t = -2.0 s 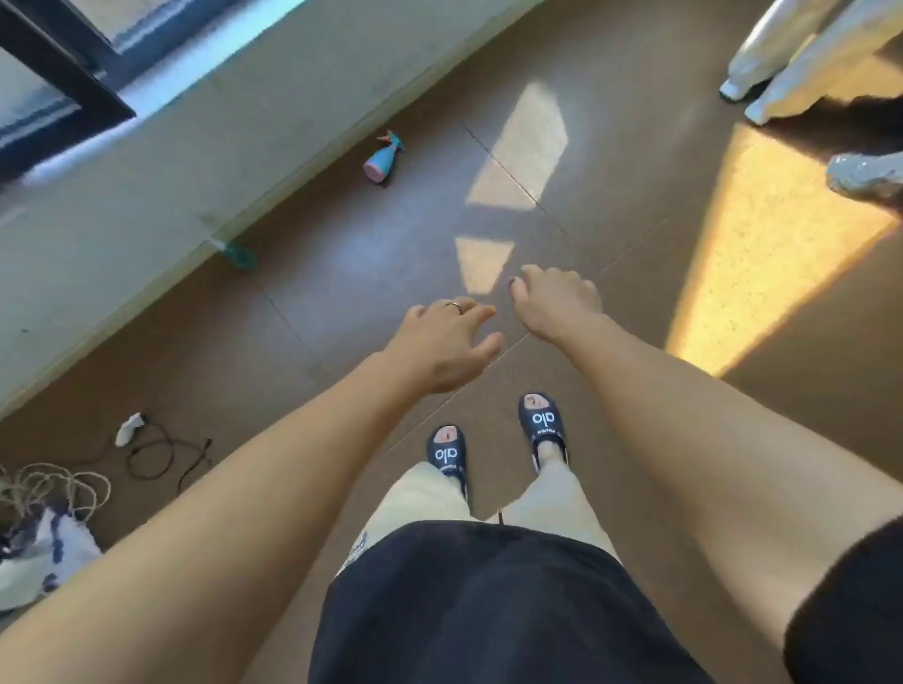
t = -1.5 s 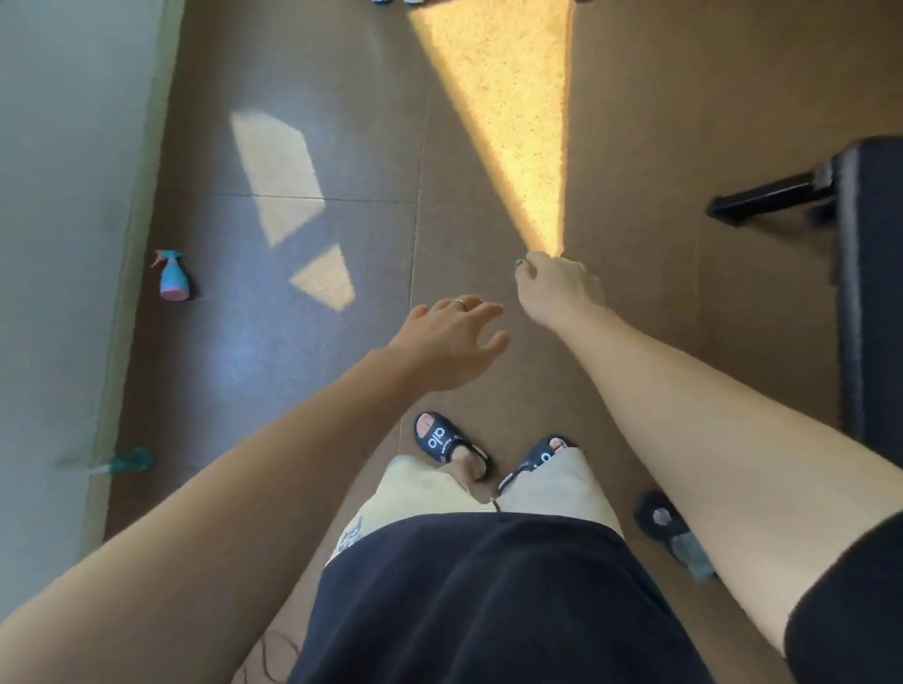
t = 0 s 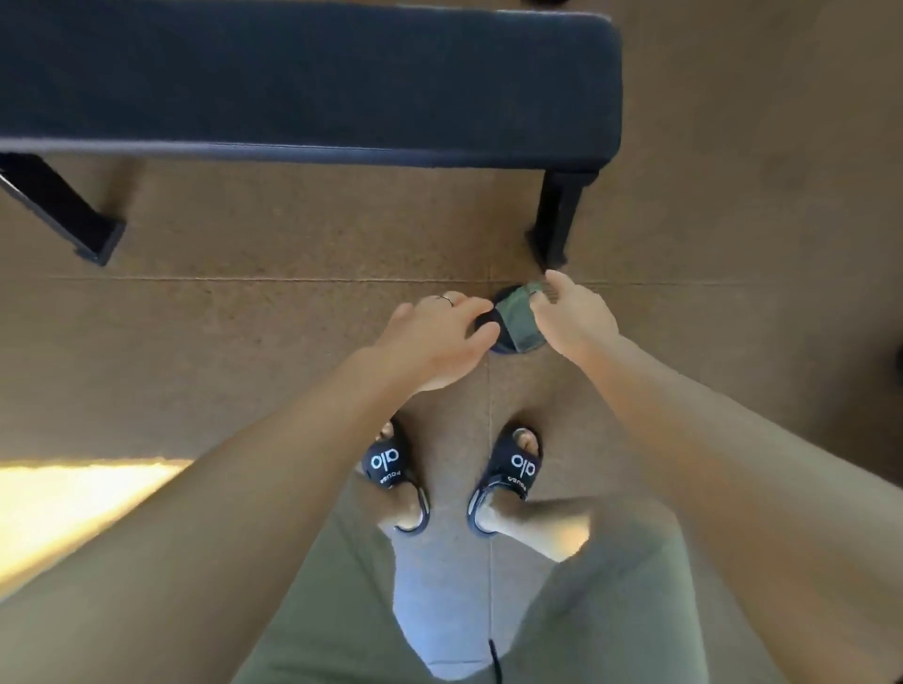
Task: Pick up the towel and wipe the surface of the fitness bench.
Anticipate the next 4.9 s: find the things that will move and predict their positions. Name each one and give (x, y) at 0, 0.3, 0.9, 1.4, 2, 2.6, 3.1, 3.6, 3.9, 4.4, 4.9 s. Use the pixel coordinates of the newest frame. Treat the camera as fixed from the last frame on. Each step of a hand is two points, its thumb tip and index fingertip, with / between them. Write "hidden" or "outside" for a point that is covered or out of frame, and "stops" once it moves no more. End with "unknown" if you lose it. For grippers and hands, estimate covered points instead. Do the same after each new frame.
small green towel: (521, 319) (521, 319) (520, 322) (532, 291) (554, 123) (553, 101) (535, 112) (555, 114) (591, 96) (580, 95) (535, 73)
left hand: (492, 319)/(490, 298) (509, 305)/(506, 290) (516, 274)/(513, 256) (536, 215)/(531, 194) (485, 113)/(480, 105) stops
right hand: (539, 288)/(550, 267) (520, 303)/(544, 276) (511, 306)/(539, 279) (531, 271)/(534, 266) (504, 156)/(527, 128) (524, 101)/(546, 71) (503, 115)/(515, 88) (524, 110)/(540, 84) (575, 90)/(591, 64) (565, 82)/(582, 56) (514, 71)/(519, 41)

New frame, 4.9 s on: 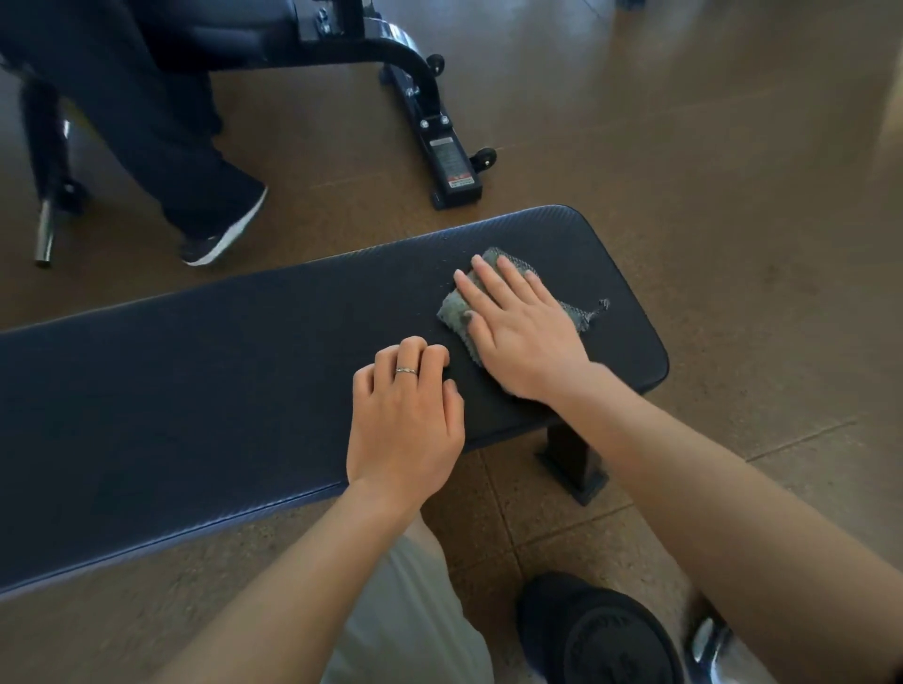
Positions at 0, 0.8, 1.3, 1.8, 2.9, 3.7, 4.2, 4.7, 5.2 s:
small green towel: (505, 303) (536, 317) (500, 316) (535, 236) (580, 335) (463, 391) (461, 375) (434, 386) (429, 400)
left hand: (443, 383)/(434, 365) (439, 385)/(426, 374) (441, 383)/(430, 373) (438, 382)/(427, 374) (352, 393)/(347, 379) (354, 394)/(351, 377) stops
right hand: (472, 308)/(464, 266) (495, 325)/(495, 279) (467, 326)/(463, 281) (510, 234)/(505, 203) (550, 331)/(560, 288) (423, 404)/(425, 351) (426, 400)/(417, 348) (386, 405)/(388, 350) (381, 408)/(404, 355)

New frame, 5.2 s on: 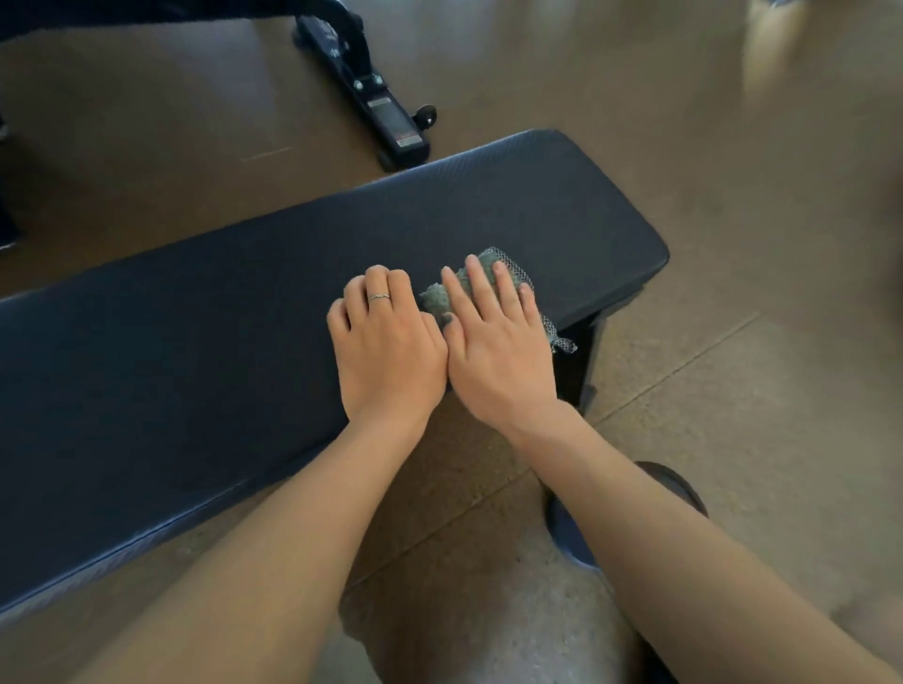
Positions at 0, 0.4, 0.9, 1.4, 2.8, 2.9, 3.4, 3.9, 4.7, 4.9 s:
small green towel: (487, 299) (532, 266) (576, 257) (514, 229) (469, 185) (517, 160) (502, 186) (461, 206) (514, 154) (410, 219)
right hand: (450, 310)/(449, 267) (498, 258)/(506, 220) (541, 251)/(547, 213) (481, 233)/(477, 193) (450, 184)/(436, 154) (494, 156)/(491, 128) (481, 190)/(473, 155) (435, 209)/(425, 175) (485, 146)/(488, 140) (382, 234)/(370, 195)

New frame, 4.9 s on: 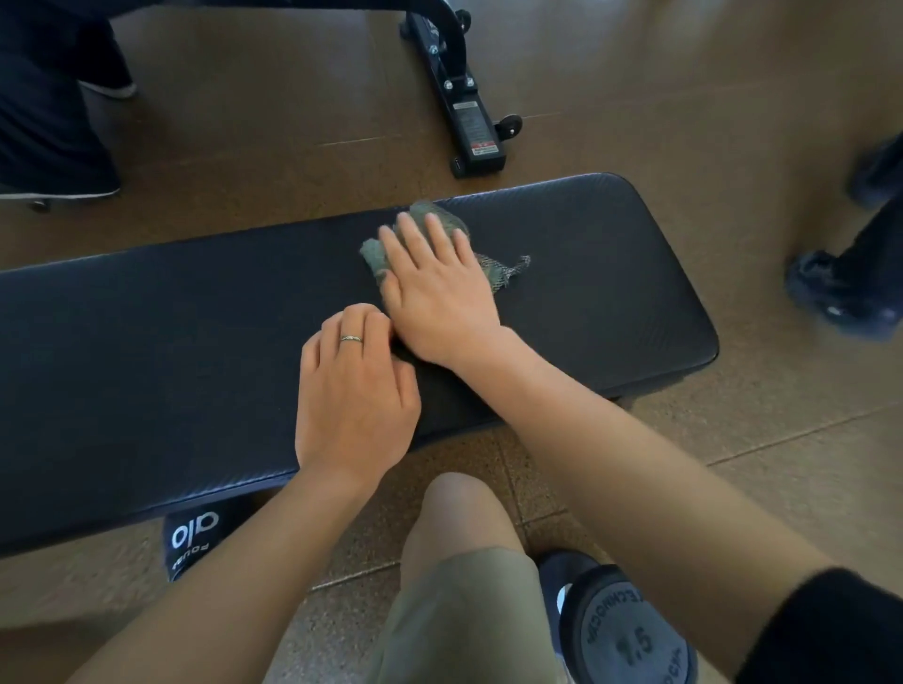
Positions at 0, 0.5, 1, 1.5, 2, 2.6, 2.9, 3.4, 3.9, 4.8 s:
small green towel: (426, 254) (458, 306) (477, 349) (401, 390) (320, 379) (313, 403) (407, 332) (421, 305) (499, 365) (312, 356)
left hand: (384, 357)/(383, 340) (382, 357)/(383, 342) (387, 354)/(386, 343) (304, 378)/(305, 352) (227, 383)/(237, 354) (230, 386)/(241, 352) (230, 389)/(241, 357) (229, 387)/(241, 357) (228, 388)/(239, 358) (167, 351)/(168, 310)
right hand: (389, 267)/(392, 221) (426, 328)/(415, 283) (435, 370)/(437, 319) (352, 406)/(377, 348) (269, 381)/(313, 324) (260, 407)/(309, 351) (369, 322)/(404, 280) (385, 294)/(414, 254) (472, 353)/(501, 311) (279, 360)/(296, 307)

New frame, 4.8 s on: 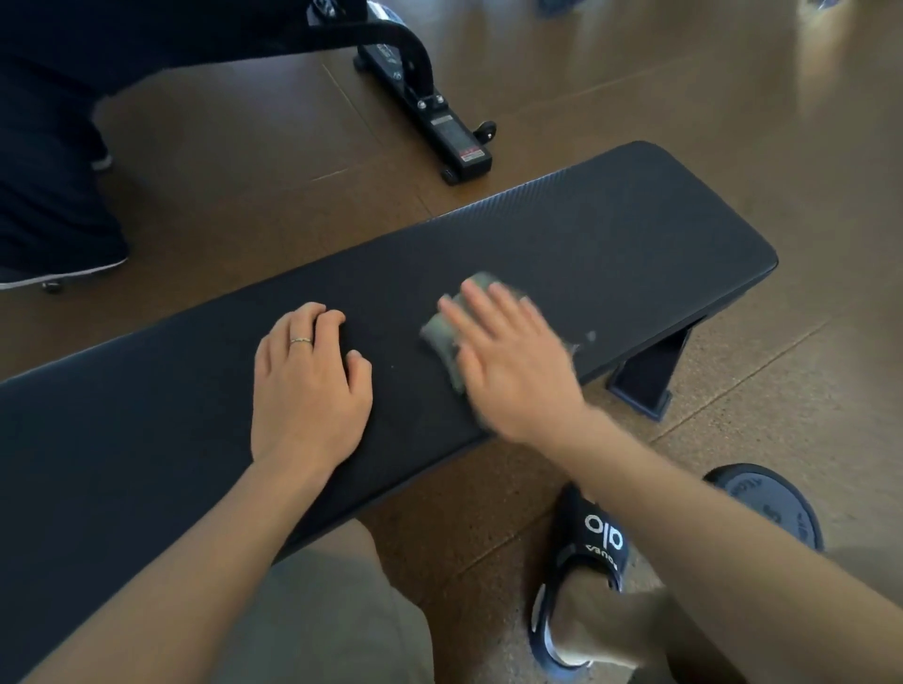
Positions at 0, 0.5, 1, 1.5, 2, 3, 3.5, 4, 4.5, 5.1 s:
small green towel: (483, 329) (440, 327) (432, 323) (408, 250) (380, 267) (414, 261) (422, 296) (451, 356) (450, 383) (425, 347)
right hand: (462, 335)/(450, 293) (417, 335)/(402, 292) (404, 332)/(389, 290) (394, 248)/(380, 229) (354, 286)/(337, 253) (386, 274)/(387, 231) (397, 313)/(394, 270) (416, 370)/(421, 318) (423, 400)/(426, 346) (395, 370)/(380, 323)

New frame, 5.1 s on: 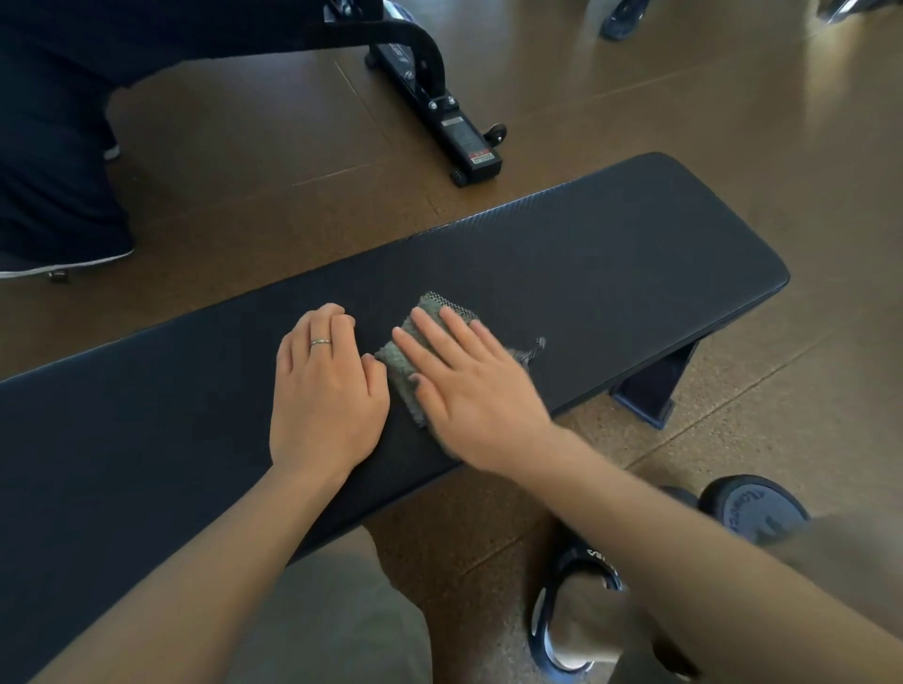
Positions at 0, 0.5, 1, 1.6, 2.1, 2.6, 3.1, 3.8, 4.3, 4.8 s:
small green towel: (443, 353) (438, 339) (480, 306) (510, 284) (496, 315) (473, 345) (479, 364) (543, 300) (481, 240) (508, 224)
right hand: (413, 375)/(398, 327) (411, 364)/(396, 319) (428, 336)/(451, 278) (545, 270)/(531, 273) (442, 307)/(471, 262) (441, 360)/(422, 314) (447, 388)/(434, 334) (500, 295)/(504, 254) (435, 232)/(429, 210) (481, 216)/(475, 211)

